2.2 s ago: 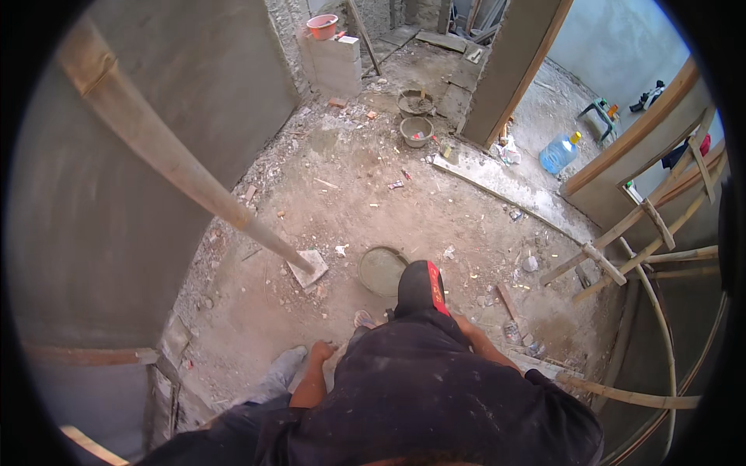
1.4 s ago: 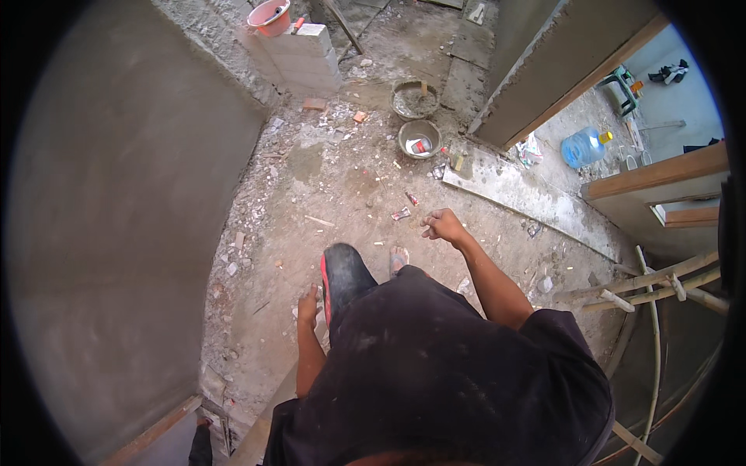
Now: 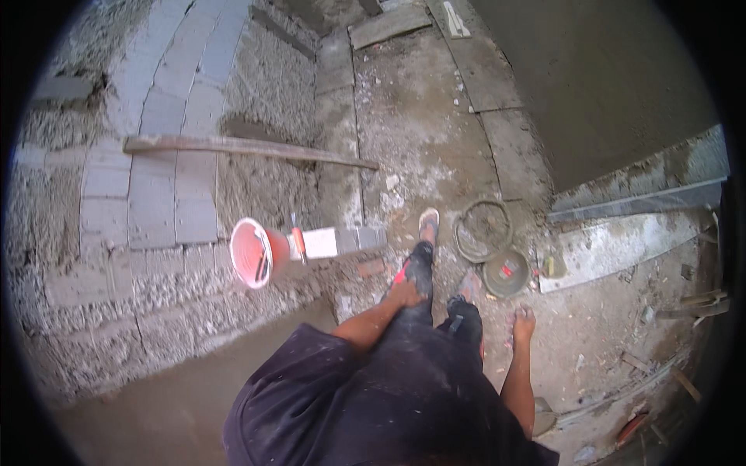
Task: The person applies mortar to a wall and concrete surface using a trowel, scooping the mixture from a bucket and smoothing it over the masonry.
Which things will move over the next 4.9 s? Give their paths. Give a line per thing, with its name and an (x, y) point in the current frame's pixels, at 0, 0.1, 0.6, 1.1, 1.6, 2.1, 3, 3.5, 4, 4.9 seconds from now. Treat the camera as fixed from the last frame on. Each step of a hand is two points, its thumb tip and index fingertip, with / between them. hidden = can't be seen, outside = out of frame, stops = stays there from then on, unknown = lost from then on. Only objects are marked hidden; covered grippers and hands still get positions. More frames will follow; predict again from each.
mortar bucket with wire handle: (483, 231) (483, 231) (483, 231) (483, 231) (483, 231) (483, 231) (479, 235) (472, 203) (411, 85) (366, 60)
clear plastic cup with red label: (506, 273) (506, 273) (506, 273) (508, 265) (501, 254) (506, 260) hidden hidden hidden hidden
left hand: (423, 298)/(408, 279) (415, 299)/(404, 276) (408, 261)/(397, 246) (411, 260)/(408, 242) (410, 268)/(405, 251) (411, 269)/(405, 252) (417, 217)/(403, 216) (359, 179)/(364, 188) (363, 154)/(376, 164) (408, 91)/(420, 99)
right hand: (515, 307)/(516, 305) (509, 313)/(512, 311) (492, 293)/(507, 292) (499, 274)/(505, 275) (488, 267)/(496, 264) (489, 279)/(503, 275) (481, 261)/(484, 264) (480, 216)/(482, 218) (410, 99)/(420, 102) (377, 64)/(384, 62)

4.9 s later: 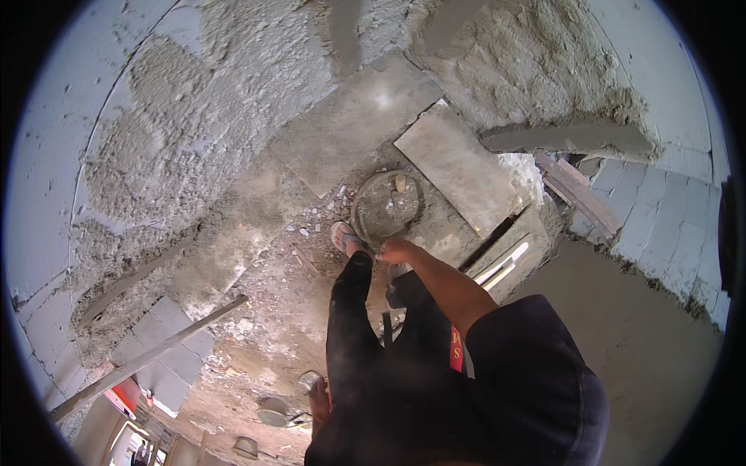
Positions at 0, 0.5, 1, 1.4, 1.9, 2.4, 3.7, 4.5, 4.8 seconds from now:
wooden-handled trowel: (400, 186) (399, 181) (405, 184) (429, 165) (442, 125) (417, 113) (337, 124) (348, 150) (325, 122)
left hand: (319, 381)/(322, 380) (372, 285)/(346, 275) (359, 219)/(336, 207) (345, 228)/(318, 216) (340, 220)/(315, 210) (347, 217)/(316, 210) (383, 216)/(347, 202) (405, 228)/(388, 202) (408, 235)/(390, 208)
right hand: (378, 251)/(388, 252) (395, 200)/(393, 193) (415, 187)/(415, 185) (453, 170)/(453, 162) (445, 130)/(437, 134) (410, 118)/(406, 121) (344, 134)/(346, 135) (365, 148)/(362, 148) (325, 138)/(327, 142)

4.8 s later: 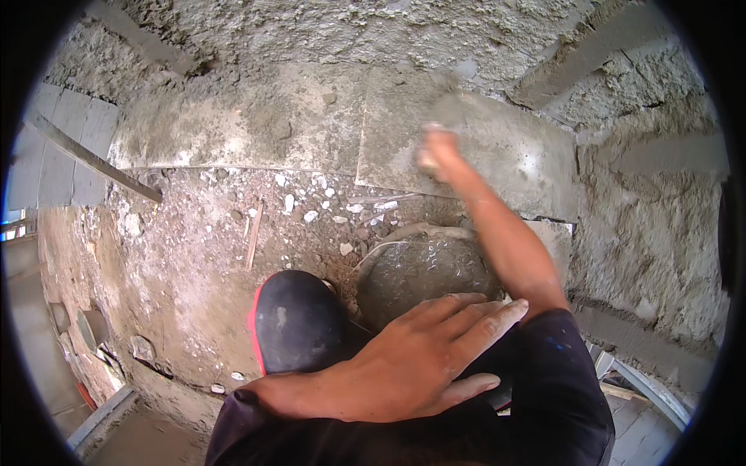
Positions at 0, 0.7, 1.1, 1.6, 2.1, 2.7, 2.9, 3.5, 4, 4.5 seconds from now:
wooden-handled trowel: (437, 119) (430, 120) (455, 132) (340, 137) (265, 164) (247, 121) (231, 77) (188, 111) (268, 91) (298, 120)
left hand: (482, 376)/(505, 299) (454, 378)/(479, 286) (472, 382)/(494, 291) (456, 394)/(478, 288) (213, 238)/(195, 189) (219, 256)/(195, 260) (221, 254)/(196, 256) (222, 259)/(197, 262) (220, 254)/(194, 257) (218, 249)/(203, 264)
right hand: (420, 135)/(416, 143) (420, 161)/(426, 175) (428, 125)/(420, 132) (317, 167)/(330, 168) (277, 186)/(287, 177) (276, 114)/(283, 100) (250, 91)/(259, 81) (198, 110)/(207, 106) (271, 118)/(281, 117) (277, 154)/(278, 152)

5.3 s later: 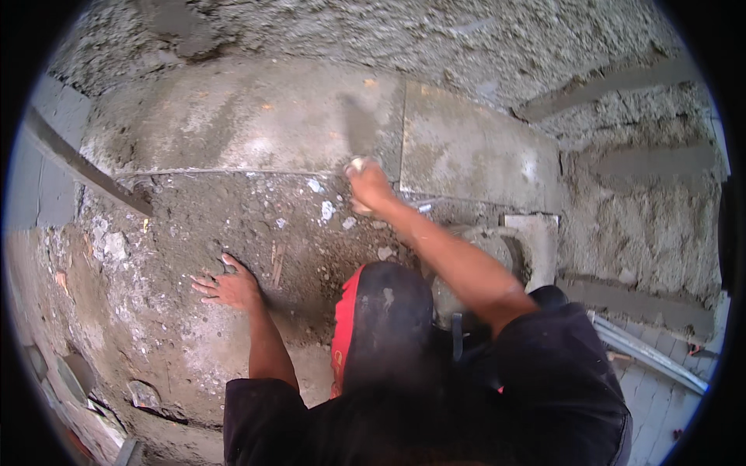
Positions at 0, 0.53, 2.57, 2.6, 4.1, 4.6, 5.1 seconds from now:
mortar bucket with wire handle: (480, 266) (480, 266) (480, 266) (480, 266) (453, 265) (463, 269) (465, 272)
wooden-handled trowel: (359, 146) (408, 154) (552, 188) (552, 190) (497, 255) (506, 230) (525, 240)
right hand: (345, 165)/(350, 168) (377, 194)/(386, 193) (545, 188)/(543, 187) (542, 190)/(540, 188) (492, 267)/(483, 265) (502, 257)/(497, 250) (515, 263)/(508, 258)

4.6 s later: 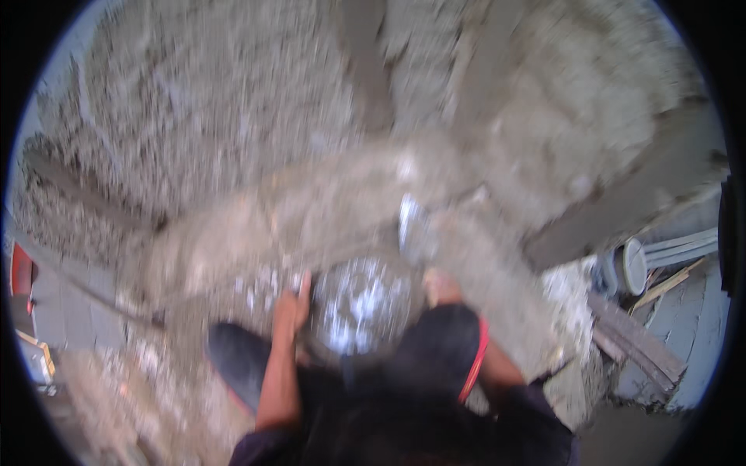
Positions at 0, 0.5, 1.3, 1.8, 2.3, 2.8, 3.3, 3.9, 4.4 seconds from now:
mortar bucket with wire handle: (362, 306) (362, 308) (399, 284) (399, 286) (406, 282) stops
wooden-handled trowel: (417, 247) (420, 247) (421, 237) (439, 258) (419, 320) (413, 279) (412, 271) (436, 288) (427, 262)
left hand: (306, 276)/(288, 288) (302, 279)/(292, 299) (339, 279)/(348, 297) (338, 282)/(349, 302) (345, 279)/(353, 303) (342, 274)/(355, 290) stops
right hand: (427, 274)/(424, 270) (419, 275)/(416, 274) (444, 249)/(453, 240) (462, 268)/(477, 256) (423, 309)/(435, 330) (430, 285)/(431, 285) (421, 279)/(432, 276) (445, 296)/(458, 290) (434, 263)/(449, 262)

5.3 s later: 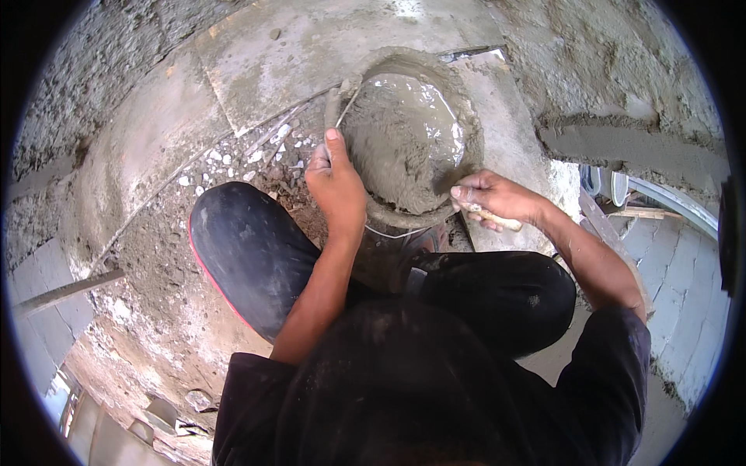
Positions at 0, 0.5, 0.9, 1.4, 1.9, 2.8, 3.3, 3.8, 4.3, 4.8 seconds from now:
wooden-handled trowel: (452, 199) (438, 148) (472, 89) (515, 140) (488, 66) (471, 121) (443, 135) (440, 178) (459, 189) (433, 160)
left hand: (331, 132)/(349, 148) (334, 129)/(353, 138) (331, 128)/(347, 144) (321, 136)/(340, 152) (339, 133)/(354, 140) (333, 140)/(349, 153) (337, 146)/(351, 173) (339, 140)/(357, 148) (342, 136)/(355, 169) (335, 134)/(356, 154)
right hand: (453, 192)/(467, 215) (461, 167)/(467, 164) (516, 123)/(522, 112) (552, 163)/(560, 149) (530, 88)/(537, 83) (524, 157)/(521, 134) (504, 145)/(496, 129) (446, 195)/(459, 192) (481, 185)/(484, 207) (482, 173)/(482, 168)

